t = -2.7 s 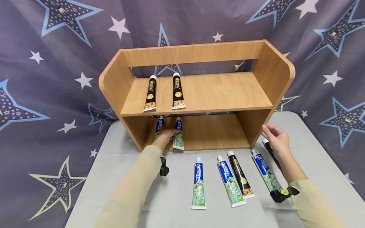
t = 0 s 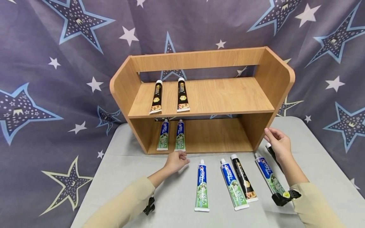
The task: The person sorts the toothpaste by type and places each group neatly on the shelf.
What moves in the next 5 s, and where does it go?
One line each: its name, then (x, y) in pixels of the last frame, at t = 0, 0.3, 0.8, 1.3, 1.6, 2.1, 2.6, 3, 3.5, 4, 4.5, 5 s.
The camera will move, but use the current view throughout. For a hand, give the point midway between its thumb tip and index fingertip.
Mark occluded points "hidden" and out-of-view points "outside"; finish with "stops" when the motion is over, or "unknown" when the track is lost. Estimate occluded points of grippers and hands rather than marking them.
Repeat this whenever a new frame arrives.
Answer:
blue and green toothpaste tube: (202, 186) (202, 186) (202, 186) (203, 186) (203, 186) (204, 187) (204, 186) (203, 184) (198, 178) (197, 169) (197, 158) (198, 143)
left hand: (185, 158) (188, 166) (195, 174) (199, 177) (200, 177) (202, 178) (202, 180) (200, 177) (196, 172) (193, 163) (193, 153) (195, 140)

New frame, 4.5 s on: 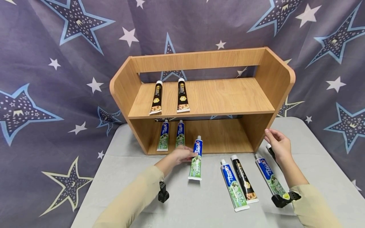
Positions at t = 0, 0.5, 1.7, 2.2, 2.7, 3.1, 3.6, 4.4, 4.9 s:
blue and green toothpaste tube: (197, 158) (198, 143) (197, 137) stops
left hand: (193, 153) (195, 140) (193, 134) (192, 131) (192, 133) (191, 135) (184, 138) (162, 140) (140, 136)

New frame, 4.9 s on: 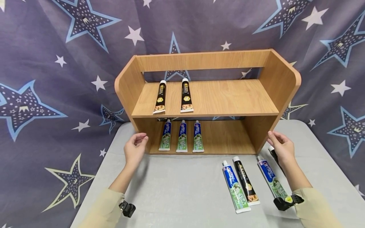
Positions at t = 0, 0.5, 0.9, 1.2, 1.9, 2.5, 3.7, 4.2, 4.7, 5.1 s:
left hand: (143, 135) (131, 127) (130, 123) stops
right hand: (264, 132) (265, 132) (265, 132) (265, 132) (263, 141) (245, 153) (223, 176) (223, 181) (223, 185) (223, 185)

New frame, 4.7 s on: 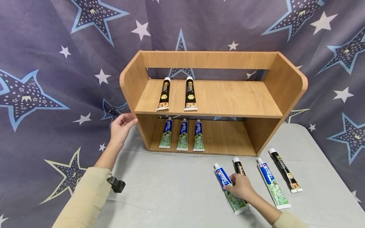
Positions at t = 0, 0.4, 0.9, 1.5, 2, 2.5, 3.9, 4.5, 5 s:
blue and green toothpaste tube: (229, 189) (227, 189) (226, 177) (223, 152) (219, 137) (216, 135) stops
right hand: (223, 185) (223, 185) (221, 173) (219, 150) (215, 136) (212, 132) (214, 135) (221, 146) (232, 156)

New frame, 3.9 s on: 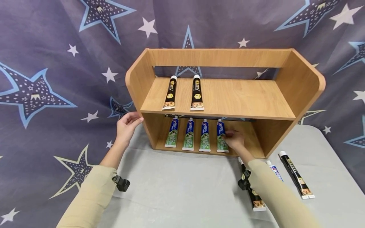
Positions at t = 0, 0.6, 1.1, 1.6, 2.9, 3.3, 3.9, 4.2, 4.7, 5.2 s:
black toothpaste tube: (252, 186) (252, 186) (252, 186) (252, 186) (250, 186) (245, 182) (239, 174) (241, 171) (243, 164) (240, 153)
right hand: (220, 135) (227, 147) (240, 158) (244, 170) (242, 175) (238, 171) (232, 163) (234, 160) (235, 152) (232, 140)

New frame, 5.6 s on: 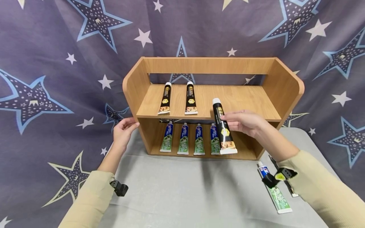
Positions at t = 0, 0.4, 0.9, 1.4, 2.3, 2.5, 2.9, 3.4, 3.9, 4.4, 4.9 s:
black toothpaste tube: (223, 127) (217, 108) (215, 100) (212, 100) stops
right hand: (217, 119) (213, 101) (214, 94) (211, 92) (215, 96) (219, 100) (227, 112) (242, 138) (254, 158) (263, 168) (268, 180)

